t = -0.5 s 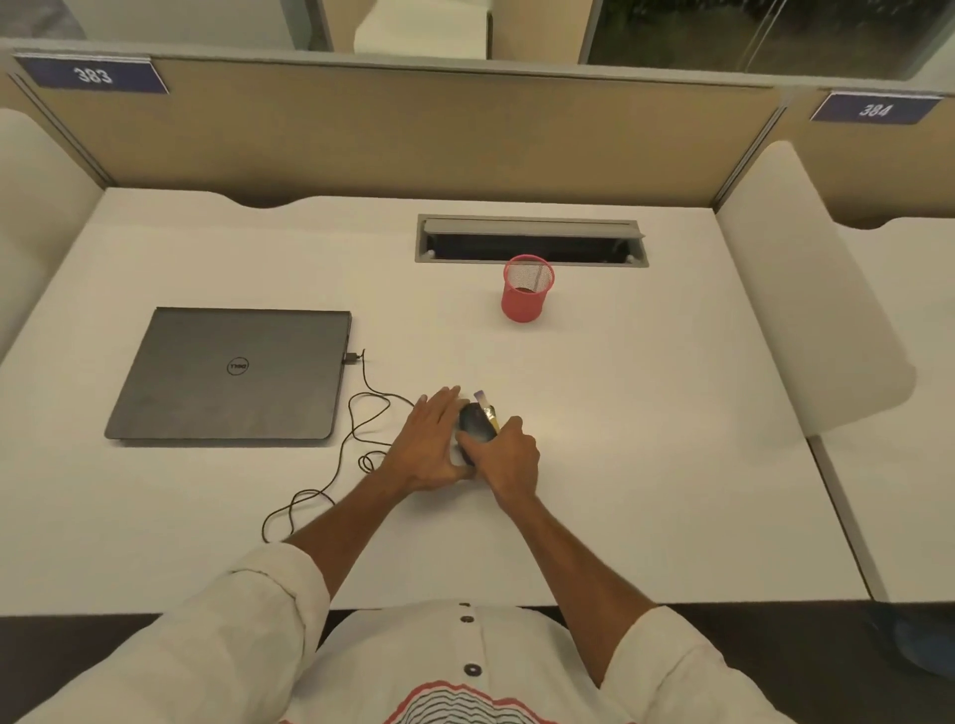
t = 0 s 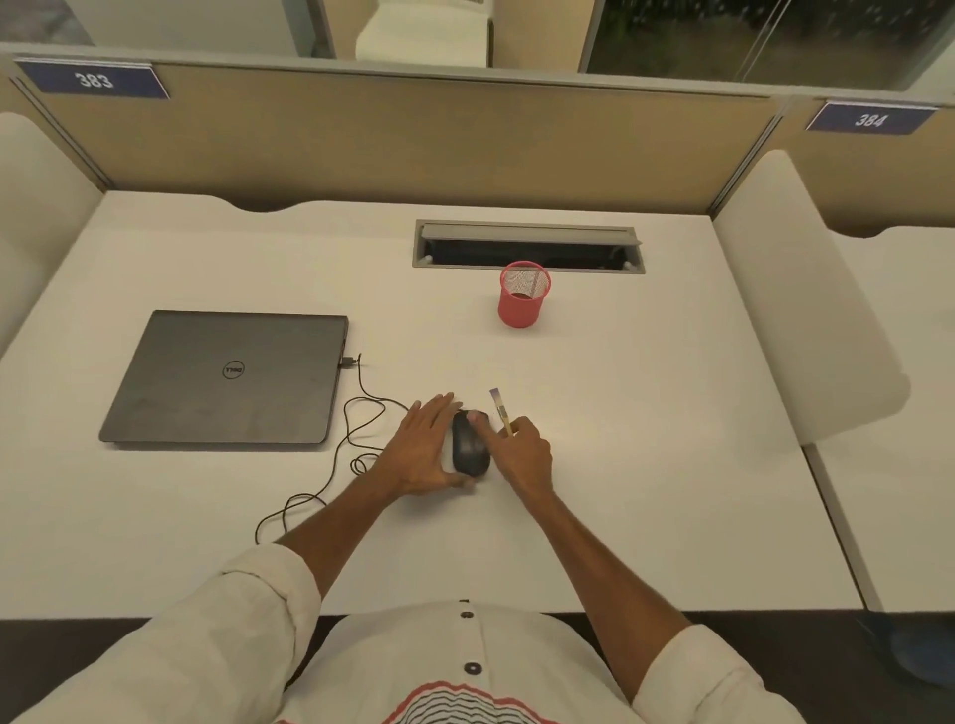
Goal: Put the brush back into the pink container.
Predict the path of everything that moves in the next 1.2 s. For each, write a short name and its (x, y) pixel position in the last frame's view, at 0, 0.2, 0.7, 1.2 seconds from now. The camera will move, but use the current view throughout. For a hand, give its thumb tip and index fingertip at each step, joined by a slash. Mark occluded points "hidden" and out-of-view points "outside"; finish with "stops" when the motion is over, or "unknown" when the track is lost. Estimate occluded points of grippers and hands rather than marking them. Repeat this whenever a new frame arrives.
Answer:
small yellow-handled brush: (504, 419) (530, 401) (537, 336) (534, 262)
left hand: (479, 477)/(457, 396) (478, 441)/(456, 384) (481, 366)/(466, 335) (499, 322)/(484, 286)
right hand: (477, 411)/(501, 441) (538, 412)/(525, 418) (541, 330)/(542, 326) (537, 254)/(545, 256)

